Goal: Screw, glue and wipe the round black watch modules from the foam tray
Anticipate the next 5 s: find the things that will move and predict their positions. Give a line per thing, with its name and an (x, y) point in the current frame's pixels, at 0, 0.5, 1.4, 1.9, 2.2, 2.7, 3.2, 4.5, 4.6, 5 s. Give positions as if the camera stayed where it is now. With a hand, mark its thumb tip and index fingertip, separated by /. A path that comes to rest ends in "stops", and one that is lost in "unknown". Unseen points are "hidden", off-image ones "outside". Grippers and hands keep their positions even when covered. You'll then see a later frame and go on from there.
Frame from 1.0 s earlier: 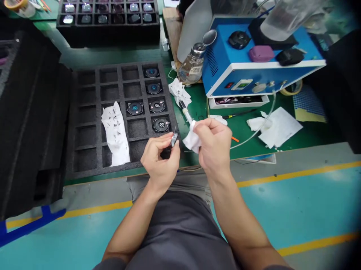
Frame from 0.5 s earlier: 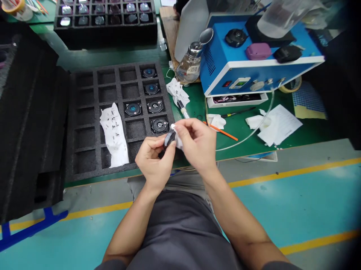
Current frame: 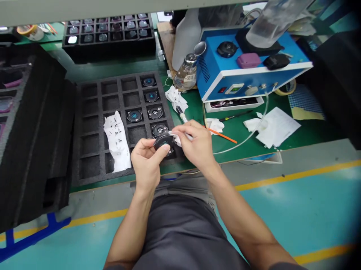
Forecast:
round black watch module: (164, 143) (159, 142) (160, 144) (159, 144) (161, 145) (159, 142) (156, 143) (160, 144) stops
white wiping cloth: (178, 139) (171, 141) (174, 138) (165, 142) (167, 141) (192, 142) (165, 143) (168, 139) stops
left hand: (170, 144)/(155, 144) (165, 143)/(151, 142) (166, 144)/(156, 137) (168, 144)/(158, 138) (169, 146)/(161, 139) (166, 145)/(154, 140) (163, 144)/(153, 140) (171, 145)/(163, 141) stops
right hand: (174, 133)/(170, 135) (170, 133)/(165, 135) (176, 130)/(173, 134) (164, 140)/(159, 141) (168, 138)/(163, 141) (193, 133)/(191, 138) (168, 135)/(163, 138) (171, 140)/(163, 142) (172, 142)/(166, 144) (174, 140)/(164, 140)

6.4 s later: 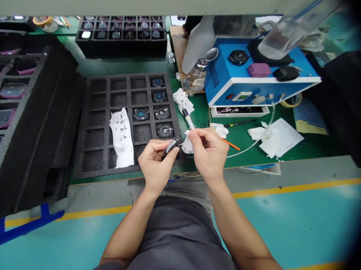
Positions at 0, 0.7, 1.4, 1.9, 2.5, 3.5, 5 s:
round black watch module: (172, 146) (167, 145) (163, 144) (164, 143) (167, 146) (175, 151) (167, 142)
white wiping cloth: (188, 143) (190, 138) (180, 147) (184, 140) (177, 136) (184, 141) (175, 136)
left hand: (180, 149)/(170, 148) (174, 146)/(160, 142) (169, 143)/(157, 139) (168, 143)/(165, 135) (176, 148)/(169, 137) (182, 150)/(181, 140) (175, 144)/(166, 134)
right hand: (192, 133)/(188, 134) (191, 132)/(187, 130) (181, 141)/(176, 141) (189, 138)/(186, 133) (178, 141)/(174, 143) (189, 141)/(186, 147) (177, 135)/(175, 136)

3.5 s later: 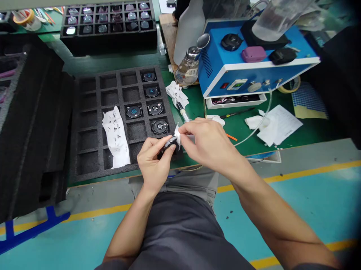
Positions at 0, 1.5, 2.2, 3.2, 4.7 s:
round black watch module: (168, 146) (159, 137) (154, 130) (156, 128) (147, 160)
white wiping cloth: (178, 135) (168, 131) (184, 132) stops
white wiping cloth: (216, 120) (216, 120) (216, 120) (214, 120) (167, 155)
left hand: (175, 145)/(173, 134) (167, 139)/(158, 129) (162, 131)/(151, 124) (165, 131)/(154, 123) (162, 168)/(148, 149)
right hand: (183, 135)/(179, 141) (169, 130)/(167, 131) (205, 130)/(198, 124) (223, 110)/(222, 113) (184, 169)/(179, 173)

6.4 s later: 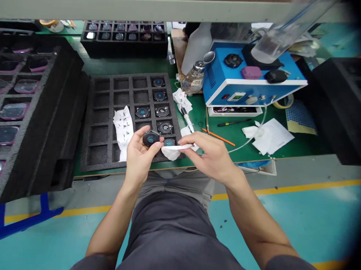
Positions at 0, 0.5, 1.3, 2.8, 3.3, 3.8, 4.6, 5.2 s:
round black watch module: (151, 139) (157, 138) (160, 135) (168, 140) (171, 139) (172, 141) (171, 146) (171, 146)
white wiping cloth: (174, 151) (171, 143) (176, 138) (175, 135) (177, 130) (178, 132) (172, 144) (176, 140)
left hand: (164, 143)/(150, 128) (168, 140)/(156, 127) (173, 137)/(158, 126) (175, 139)/(174, 130) (176, 138)/(177, 132) (175, 139)/(178, 133) (175, 143)/(181, 134) (177, 143)/(183, 134)
right hand: (182, 148)/(177, 148) (175, 159)/(166, 152) (173, 139)/(171, 140) (175, 138)/(169, 134) (177, 133)/(173, 134) (178, 135)/(174, 136) (178, 139)/(173, 141) (182, 137)/(177, 141)

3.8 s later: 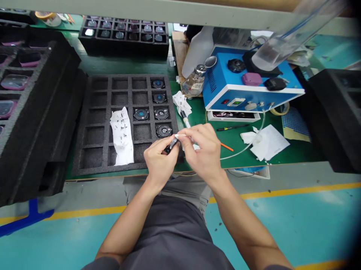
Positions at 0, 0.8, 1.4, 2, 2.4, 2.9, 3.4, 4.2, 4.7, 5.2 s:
white wiping cloth: (178, 137) (172, 149) (176, 145) (180, 141) (182, 134) (184, 131) (172, 141) (172, 137) (165, 141) (178, 140)
left hand: (174, 144)/(178, 137) (174, 147)/(181, 138) (176, 148)/(183, 139) (176, 147)/(180, 139) (176, 146)/(174, 141) (176, 145)/(166, 143) (178, 148)/(177, 143) (176, 144)/(166, 141) (181, 147)/(169, 143) (174, 144)/(166, 135)
right hand: (178, 141)/(174, 141) (178, 145)/(173, 146) (182, 142)/(177, 146) (182, 140)/(177, 142) (184, 136)/(180, 136) (186, 131)/(182, 131) (177, 138)/(172, 140) (177, 137)/(174, 138) (170, 140)/(166, 141) (181, 141)/(179, 143)

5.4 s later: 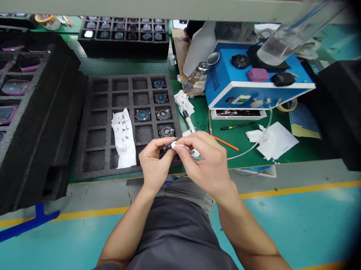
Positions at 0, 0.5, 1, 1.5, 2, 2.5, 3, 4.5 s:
round black watch module: (167, 148) (168, 149) (170, 148) (169, 147) (167, 147) (168, 149) (167, 140) (167, 147)
white wiping cloth: (176, 145) (173, 144) (177, 139) (200, 149) (182, 139) hidden hidden (176, 139)
left hand: (178, 146)/(174, 140) (177, 144)/(174, 140) (178, 144)/(175, 141) (178, 146)/(174, 142) (178, 146)/(173, 143) (178, 146)/(176, 141) (179, 140)/(172, 133) (175, 147)/(167, 142)
right hand: (179, 147)/(176, 149) (177, 141)/(173, 143) (182, 139)/(176, 142) (191, 135)/(186, 135) (186, 141)/(181, 140) (178, 142)/(173, 145) (179, 136)/(173, 135) (180, 140)/(175, 142)

